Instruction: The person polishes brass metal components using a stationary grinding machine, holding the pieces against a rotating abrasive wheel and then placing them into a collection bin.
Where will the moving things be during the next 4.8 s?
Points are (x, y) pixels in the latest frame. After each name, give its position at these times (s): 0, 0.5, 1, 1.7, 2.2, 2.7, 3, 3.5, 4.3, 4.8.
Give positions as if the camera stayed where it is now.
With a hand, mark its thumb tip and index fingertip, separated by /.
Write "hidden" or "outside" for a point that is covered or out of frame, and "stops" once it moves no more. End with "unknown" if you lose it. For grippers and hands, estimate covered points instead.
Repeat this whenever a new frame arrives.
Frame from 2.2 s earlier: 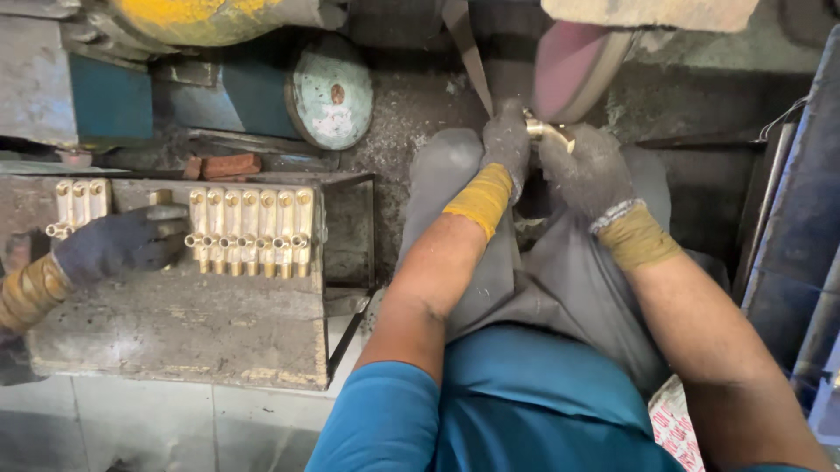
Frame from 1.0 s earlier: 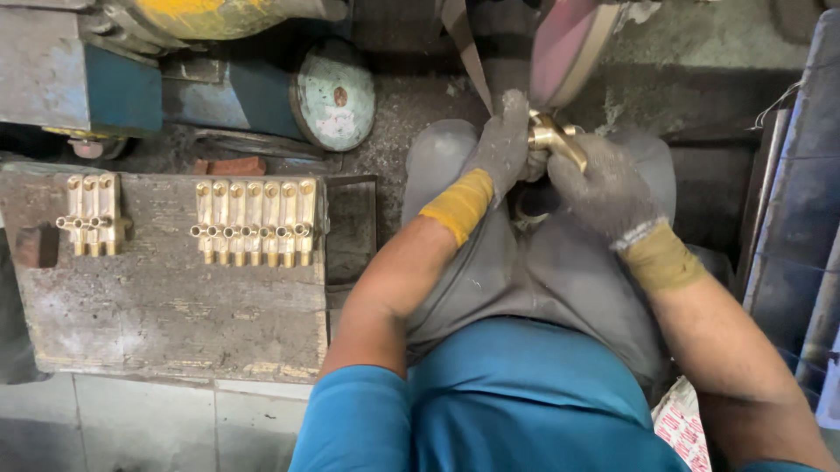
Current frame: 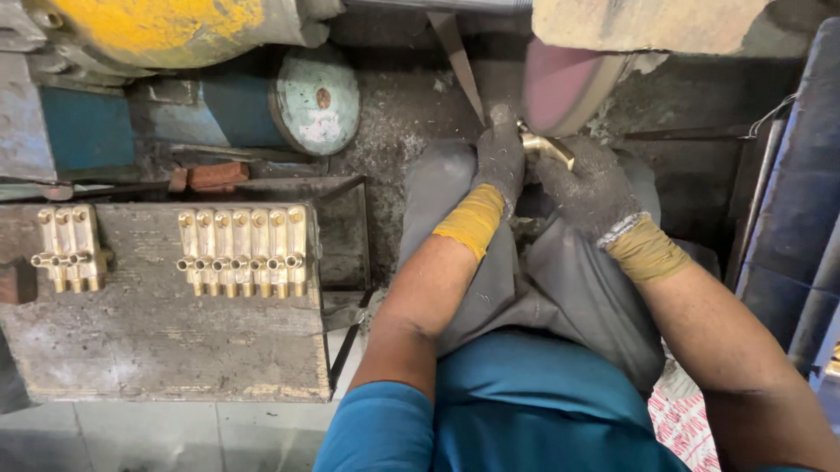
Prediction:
brass tap body: (545, 146) (542, 162) (600, 335) (623, 306) (554, 164) (555, 159) (552, 177) (605, 356) (436, 354) (77, 283)
left hand: (505, 108)/(526, 128) (513, 120)/(527, 143) (509, 290)/(518, 256) (520, 232)/(539, 219) (511, 130)/(529, 150) (510, 126)/(527, 142) (510, 140)/(527, 156) (527, 293)/(535, 265) (394, 286)/(416, 263) (108, 283)/(129, 281)
right hand: (544, 164)/(537, 142) (545, 172)/(543, 169) (607, 301)/(626, 253) (648, 284)/(632, 249) (594, 134)/(584, 137) (597, 129)/(583, 132) (598, 136)/(581, 152) (639, 308)/(667, 271) (484, 303)/(494, 273) (512, 267)/(497, 224)

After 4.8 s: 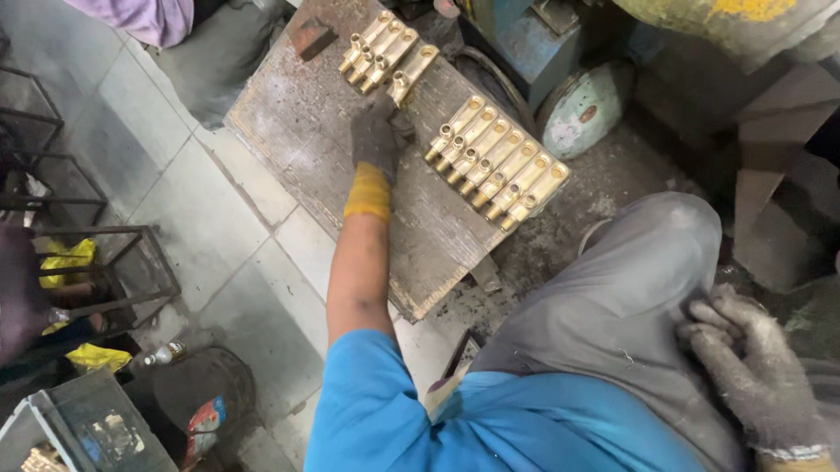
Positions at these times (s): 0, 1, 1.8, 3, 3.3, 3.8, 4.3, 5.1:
brass tap body: (411, 73) (359, 42) stops
brass tap body: hidden hidden outside (734, 419) (757, 407) (732, 289) (725, 255) (750, 261)
left hand: (384, 92)/(396, 104) (350, 147)/(354, 162) (599, 224)/(598, 178) outside (754, 408)/(777, 387) (766, 258)/(765, 242) (763, 225)/(753, 213) (783, 229)/(781, 220)
right hand: (700, 341)/(713, 301) (733, 362)/(754, 329) outside (711, 439)/(714, 404) (793, 447)/outside unknown

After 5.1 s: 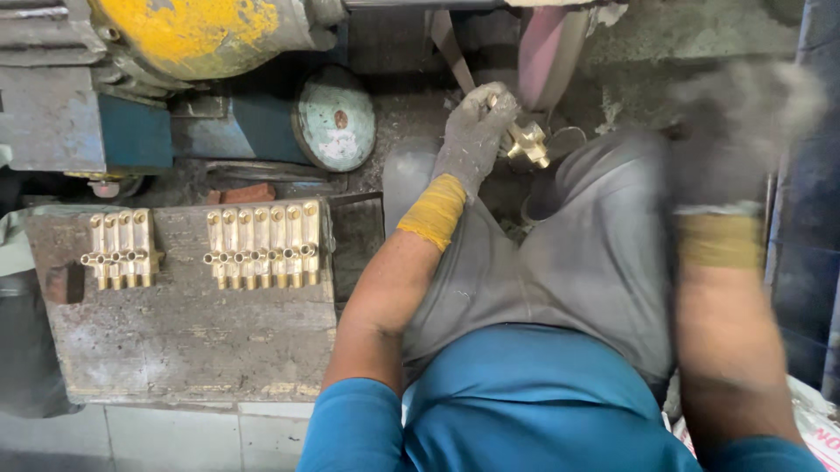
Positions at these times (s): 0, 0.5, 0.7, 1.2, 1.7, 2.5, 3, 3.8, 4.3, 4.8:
brass tap body: (522, 138) (544, 187) (542, 172) (523, 129) (517, 128) (522, 127) (517, 126) (517, 123) (510, 129) (554, 171)
left hand: (512, 102)/(511, 91) (557, 190)/(551, 131) (554, 179)/(543, 119) (522, 106)/(509, 65) (516, 78)/(510, 95) (522, 86)/(516, 82) (508, 88)/(503, 82) (513, 80)/(510, 80) (489, 103)/(489, 103) (534, 222)/(527, 178)

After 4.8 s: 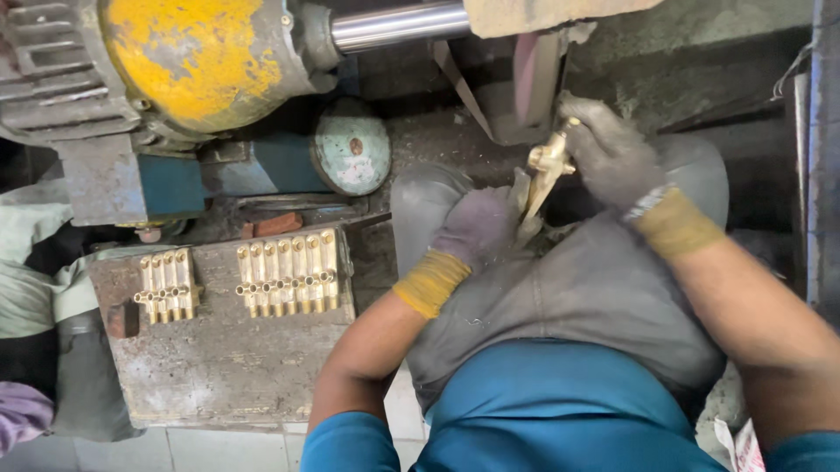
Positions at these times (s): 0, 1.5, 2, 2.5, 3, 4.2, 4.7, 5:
brass tap body: (547, 167) (541, 135) (535, 128) (531, 128) (572, 179) (535, 133) stops
left hand: (531, 219)/(523, 176) (545, 176)/(544, 139) (538, 161)/(539, 140) (543, 135)/(547, 138) (530, 215)/(535, 174) (549, 164)/(547, 169) (550, 155)/(551, 168) (550, 162)/(550, 138)
right hand: (574, 130)/(564, 111) (564, 89)/(554, 78) (560, 86)/(547, 92) (542, 143)/(545, 124) (621, 193)/(620, 158) (551, 79)/(555, 83) (547, 86)/(551, 82) (552, 73)/(554, 48)

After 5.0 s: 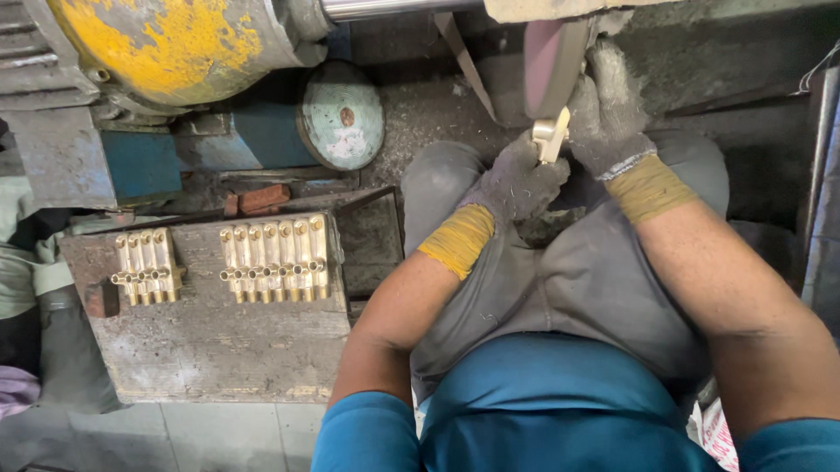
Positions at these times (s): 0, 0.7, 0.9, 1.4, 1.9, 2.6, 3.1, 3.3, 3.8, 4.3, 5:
brass tap body: (551, 134) (551, 132) (552, 137) (546, 136) (592, 156) (539, 237) (531, 138) (528, 130) (519, 125) (535, 129) (523, 123)
left hand: (565, 170)/(565, 142) (561, 153)/(563, 177) (565, 171)/(558, 189) (559, 160)/(556, 181) (565, 180)/(560, 192) (488, 218)/(487, 180) (528, 110)/(517, 75) (527, 92)/(521, 67) (511, 80)/(512, 94) (518, 81)/(518, 61) (512, 82)/(514, 91)
right hand: (574, 75)/(578, 46) (564, 116)/(551, 102) (570, 84)/(568, 68) (558, 79)/(557, 86) (641, 119)/(642, 137) (564, 271)/(582, 233) (514, 177)/(516, 163) (511, 175)/(519, 173) (514, 154)/(509, 160) (516, 173)/(517, 153) (519, 153)/(511, 167)

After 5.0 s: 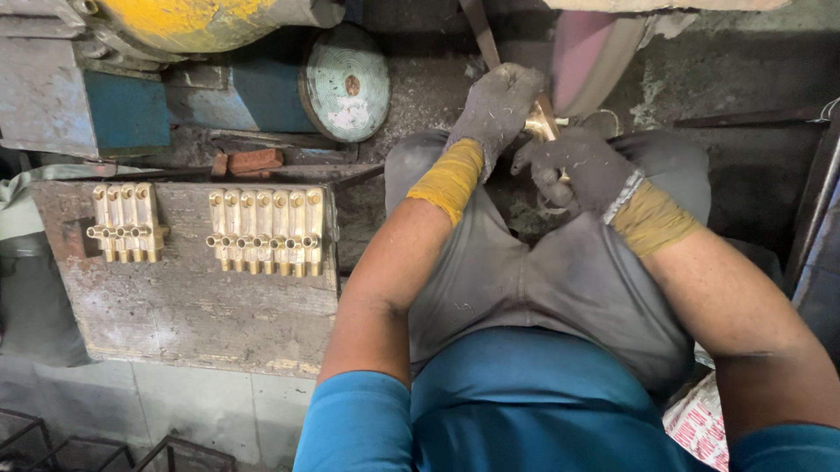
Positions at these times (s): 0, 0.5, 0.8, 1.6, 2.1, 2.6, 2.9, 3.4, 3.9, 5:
brass tap body: (541, 123) (548, 182) (592, 261) (610, 183) (585, 135) (582, 126) (585, 130) (576, 131) (594, 132) (577, 130)
left hand: (535, 79)/(534, 88) (511, 144)/(509, 156) (517, 265)/(507, 249) (556, 187)/(539, 124) (543, 127)/(522, 82) (545, 111)/(528, 75) (543, 117)/(520, 73) (540, 111)/(522, 74) (550, 116)/(523, 71) (544, 98)/(542, 86)
right hand: (535, 154)/(524, 167) (585, 219)/(566, 199) (649, 270)/(633, 228) (627, 202)/(633, 168) (605, 151)/(602, 132) (608, 141)/(599, 133) (605, 146)/(605, 128) (605, 137)/(599, 147) (612, 150)/(610, 125) (607, 130)/(598, 136)

